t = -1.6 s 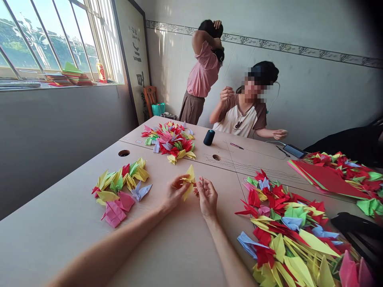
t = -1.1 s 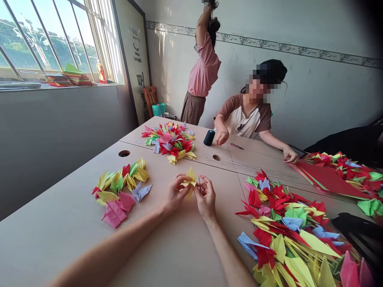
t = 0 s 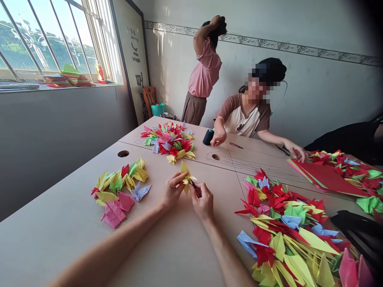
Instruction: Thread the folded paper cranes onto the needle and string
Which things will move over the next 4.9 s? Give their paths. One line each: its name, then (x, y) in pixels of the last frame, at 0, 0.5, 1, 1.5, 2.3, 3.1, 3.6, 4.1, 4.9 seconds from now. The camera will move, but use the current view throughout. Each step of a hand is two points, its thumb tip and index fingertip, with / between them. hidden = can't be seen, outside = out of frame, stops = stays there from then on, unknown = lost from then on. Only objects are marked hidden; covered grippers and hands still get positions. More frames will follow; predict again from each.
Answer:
small dark thread snips: (196, 188) (196, 189) (196, 189) (205, 185) (195, 188) (195, 188) (199, 185) (194, 189) (194, 189)
left hand: (187, 181)/(191, 173) (187, 182)/(192, 174) (188, 182)/(193, 174) (187, 178)/(189, 179) (185, 176)/(186, 178) (186, 176)/(186, 178) (187, 178)/(189, 181) (187, 177)/(193, 183) (183, 175)/(185, 176)
right hand: (191, 187)/(192, 186) (192, 186)/(191, 187) (192, 186)/(190, 187) (202, 183)/(202, 183) (191, 187)/(190, 188) (192, 187)/(190, 189) (194, 185)/(195, 182) (192, 188)/(191, 184) (190, 187)/(190, 184)

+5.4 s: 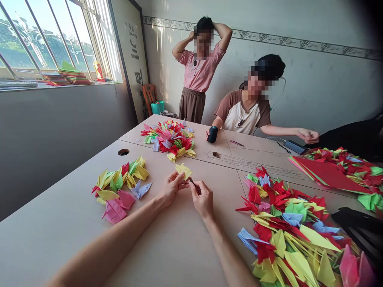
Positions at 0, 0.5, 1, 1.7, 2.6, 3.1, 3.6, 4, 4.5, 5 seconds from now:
yellow paper crane: (184, 171) (184, 171) (185, 172) (189, 176) (170, 137) hidden hidden hidden hidden hidden
light blue paper crane: (141, 190) (141, 190) (141, 190) (141, 190) (141, 190) (141, 190) (141, 190) (148, 186) (191, 184) (188, 180)
small dark thread snips: (196, 186) (196, 186) (200, 184) (200, 185) (203, 183) (203, 183) (206, 186) (207, 187) (198, 186) (199, 189)
left hand: (185, 173)/(187, 174) (186, 173)/(187, 175) (186, 174)/(189, 177) (192, 181)/(190, 185) (170, 141)/(169, 141) (167, 138)/(166, 138) (138, 187)/(149, 185) (151, 187)/(159, 185) (189, 177)/(194, 170) (182, 186)/(181, 175)
right hand: (192, 184)/(190, 185) (192, 184)/(191, 186) (195, 182)/(196, 180) (195, 183)/(194, 184) (198, 180)/(196, 184) (199, 180)/(197, 183) (201, 182)/(200, 185) (202, 183)/(200, 185) (193, 186)/(193, 180) (193, 186)/(194, 181)

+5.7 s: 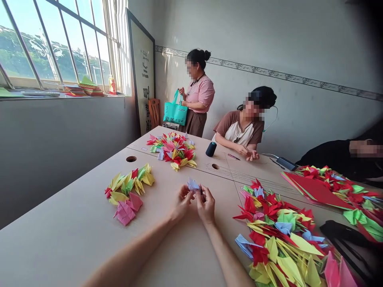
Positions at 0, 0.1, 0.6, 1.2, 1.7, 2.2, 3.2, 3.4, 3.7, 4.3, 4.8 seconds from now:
light blue paper crane: (193, 186) (194, 186) (191, 186) (193, 185) (194, 185) (196, 185) (189, 179) stops
left hand: (195, 190)/(195, 191) (195, 191)/(195, 190) (194, 190)/(196, 192) (195, 183)/(194, 191) (195, 183)/(196, 188) (198, 187)/(198, 188) (189, 180)/(189, 183) stops
right hand: (198, 191)/(198, 186) (198, 191)/(197, 190) (197, 192)/(196, 196) (199, 190)/(198, 195) (201, 189)/(199, 194) (201, 188)/(199, 191) (198, 189)/(197, 187) (195, 190)/(193, 186) (195, 190)/(192, 189) stops

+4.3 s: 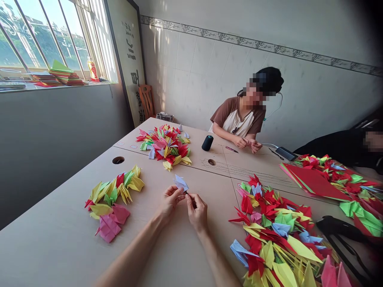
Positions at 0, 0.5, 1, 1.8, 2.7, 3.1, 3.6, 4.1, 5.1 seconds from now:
light blue paper crane: (181, 183) (180, 182) (187, 196) (185, 191) (179, 187) (181, 189) (182, 189) (183, 189) (184, 207)
left hand: (182, 190)/(182, 189) (182, 189)/(182, 188) (187, 195)/(189, 191) (183, 190)/(186, 192) (177, 185)/(180, 186) (179, 187)/(183, 188) (181, 189)/(184, 188) (181, 188)/(184, 188) (185, 198)/(183, 207)
right hand: (188, 197)/(185, 197) (189, 197)/(186, 196) (195, 195)/(191, 190) (190, 196)/(191, 189) (188, 197)/(189, 189) (186, 198)/(185, 196) (186, 197)/(185, 196) (187, 197)/(185, 197) (191, 195)/(190, 199)

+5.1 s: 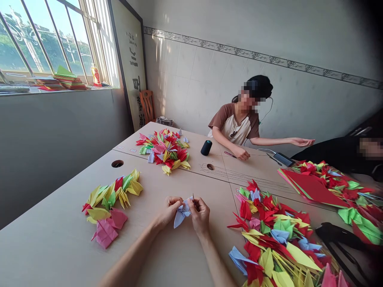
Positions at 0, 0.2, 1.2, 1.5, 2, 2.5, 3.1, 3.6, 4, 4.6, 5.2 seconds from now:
light blue paper crane: (183, 211) (190, 205) (193, 196) (189, 193) (179, 170) hidden hidden hidden hidden hidden hidden
yellow paper crane: (135, 187) (135, 187) (135, 187) (135, 187) (135, 187) (135, 187) (135, 187) (135, 187) (135, 187) (137, 207) (179, 204)
left hand: (184, 202)/(182, 212) (183, 204)/(191, 203) (187, 201)/(189, 203) (185, 198)/(186, 202) (177, 175)/(177, 175) (161, 134)/(162, 137) (115, 165)/(120, 166) (136, 178)/(141, 176) (137, 184)/(143, 178) (133, 212)/(148, 204) (175, 209)/(187, 200)

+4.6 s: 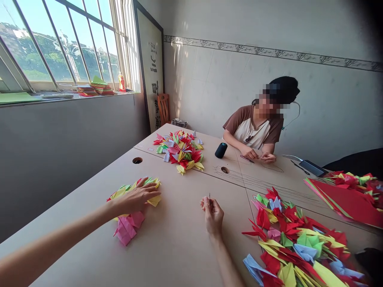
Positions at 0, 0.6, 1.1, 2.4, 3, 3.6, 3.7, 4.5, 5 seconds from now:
yellow paper crane: (154, 199) (195, 201) (206, 198) (203, 189) (204, 190) (206, 190) (206, 191) (206, 192) (206, 196)
left hand: (151, 203)/(164, 197) (190, 206)/(201, 198) (194, 199)/(212, 189) (201, 194)/(205, 191) (202, 194)/(206, 197) (203, 194)/(208, 195) (203, 195)/(207, 195) (205, 195)/(208, 198) (206, 195)/(207, 201)
right hand: (206, 199)/(204, 205) (207, 199)/(203, 199) (210, 197)/(208, 194) (207, 199)/(206, 193) (208, 198)/(206, 192) (208, 199)/(208, 192) (208, 199)/(208, 193) (209, 199)/(207, 196) (210, 197)/(208, 197)

